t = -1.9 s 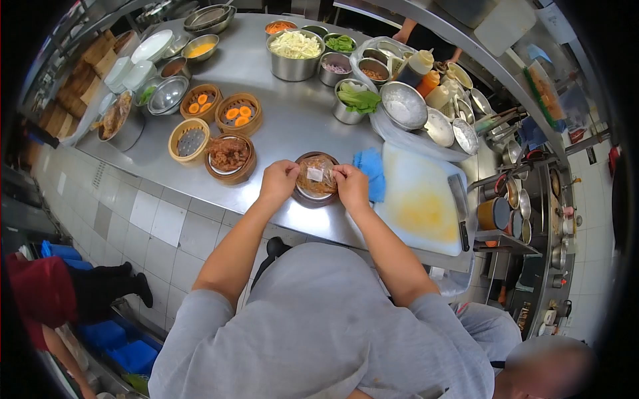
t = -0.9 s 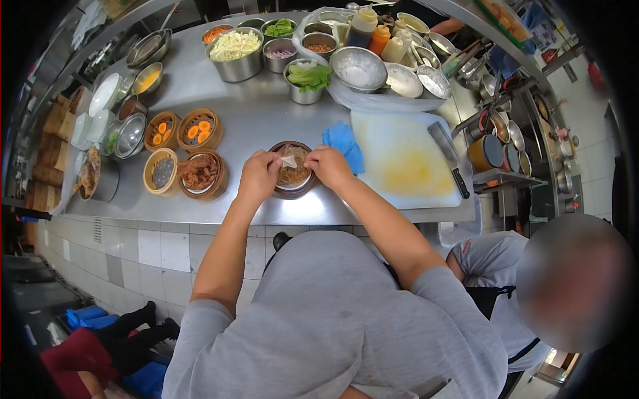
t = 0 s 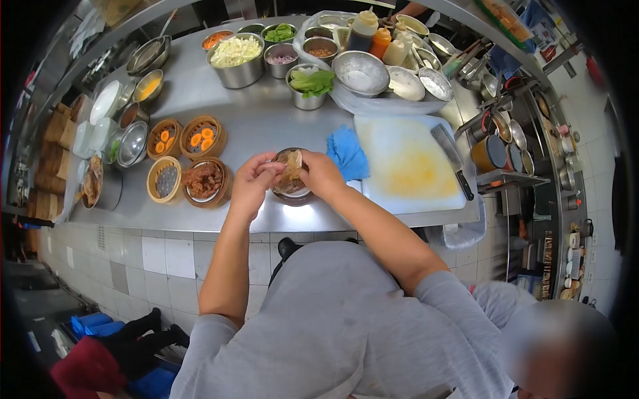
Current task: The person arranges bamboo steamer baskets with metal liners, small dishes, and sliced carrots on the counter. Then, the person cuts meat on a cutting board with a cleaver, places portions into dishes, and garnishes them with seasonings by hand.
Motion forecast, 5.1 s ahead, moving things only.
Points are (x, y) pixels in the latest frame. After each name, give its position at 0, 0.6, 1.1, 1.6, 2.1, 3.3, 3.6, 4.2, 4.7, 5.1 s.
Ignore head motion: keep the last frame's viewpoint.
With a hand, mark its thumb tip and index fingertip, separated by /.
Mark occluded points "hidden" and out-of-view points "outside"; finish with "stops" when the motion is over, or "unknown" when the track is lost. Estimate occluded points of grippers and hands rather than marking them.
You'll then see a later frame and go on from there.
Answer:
clear plastic food bag: (290, 166) (296, 160) (389, 144) (505, 203) hidden hidden hidden hidden hidden hidden
blue cleaning cloth: (347, 153) (347, 153) (347, 153) (355, 156) (344, 190) (242, 202) stops
left hand: (274, 166)/(275, 152) (278, 173)/(276, 159) (267, 174)/(262, 161) (371, 157)/(356, 133) (356, 205)/(360, 192) (285, 164)/(292, 150) (290, 159)/(291, 144) (301, 179)/(294, 159) (290, 166)/(294, 157) (310, 188)/(276, 151)
right hand: (299, 167)/(299, 154) (302, 169)/(302, 154) (388, 148)/(384, 143) (508, 203)/(505, 201) (425, 189)/(434, 172) (395, 176)/(402, 160) (395, 176)/(402, 161) (393, 177)/(399, 161) stops

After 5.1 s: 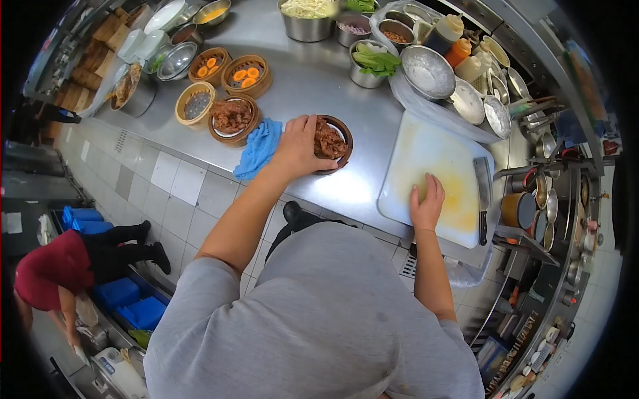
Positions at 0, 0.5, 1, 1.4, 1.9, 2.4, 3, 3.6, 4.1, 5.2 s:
blue cleaning cloth: (259, 148) (259, 148) (259, 148) (272, 147) (363, 187) (369, 176) (327, 141) (316, 143) (313, 148) (310, 154)
dark bamboo steamer basket with dish: (326, 144) (326, 141) (325, 143) (299, 104) stops
portion of brown braised meat: (329, 142) (335, 147) (333, 144) (302, 103) stops
left hand: (332, 162)/(313, 113) (339, 163)/(322, 126) (332, 159)/(325, 120) (275, 163)/(264, 145) (367, 190)/(369, 182) (358, 185)/(366, 172) (266, 154)/(276, 143) (214, 123)/(217, 118) (287, 160)/(293, 150) (196, 85)/(205, 75)
right hand: (417, 185)/(428, 173) (415, 185)/(427, 172) (415, 186)/(427, 172) (417, 186)/(428, 172) (416, 189)/(428, 174) (391, 191)/(402, 170) (323, 143)/(335, 124) (299, 146)/(315, 131) (283, 166)/(297, 142) (288, 158)/(313, 139)

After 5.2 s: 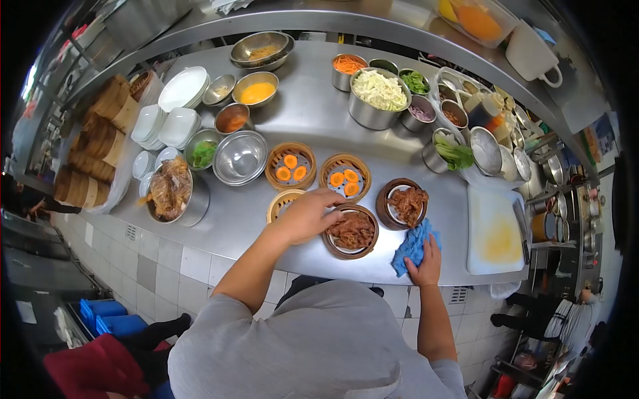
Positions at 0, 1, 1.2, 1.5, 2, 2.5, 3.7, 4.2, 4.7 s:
blue cleaning cloth: (414, 245) (416, 248) (421, 249) (422, 249) (422, 248) (422, 250) (425, 251) (428, 252) (430, 254)
steel bowl of minced garlic: (219, 90) (219, 90) (219, 90) (224, 86) (227, 65) (408, 149) (339, 136) stops
left hand: (340, 214)/(343, 199) (280, 86)/(276, 79) (227, 101)/(222, 95) (225, 101)/(220, 97) (233, 80)/(229, 77) (398, 176)/(396, 163) (391, 154)/(389, 151) (394, 153)/(395, 146) (399, 149)/(394, 145)
right hand: (406, 257)/(425, 237) (408, 255)/(430, 247) (409, 256)/(432, 247) (410, 256)/(433, 247) (410, 256)/(432, 246) (411, 255)/(434, 247) (412, 256)/(434, 247) (417, 262)/(437, 246) (419, 263)/(437, 247)

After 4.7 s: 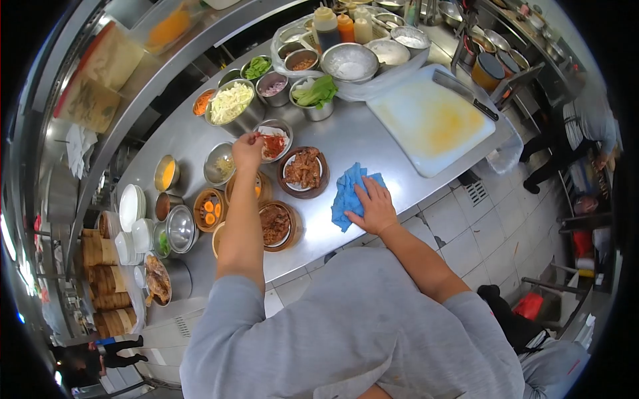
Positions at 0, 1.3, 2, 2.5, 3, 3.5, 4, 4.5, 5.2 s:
left hand: (261, 136)/(258, 136) (250, 203)/(249, 196) (253, 224)/(251, 218) (252, 227)/(248, 222) (258, 182)/(256, 177) (248, 185)/(248, 178) (257, 190)/(257, 184) (267, 134)/(266, 132) (225, 163)/(222, 165)

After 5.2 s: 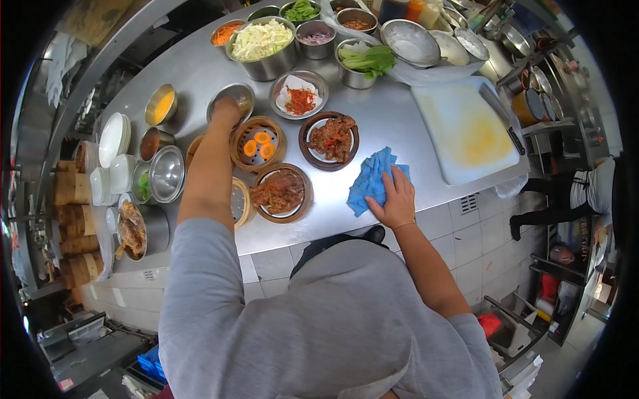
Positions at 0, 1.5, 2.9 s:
left hand: (236, 107)/(231, 107) (262, 189)/(261, 181) (315, 161)/(315, 140)

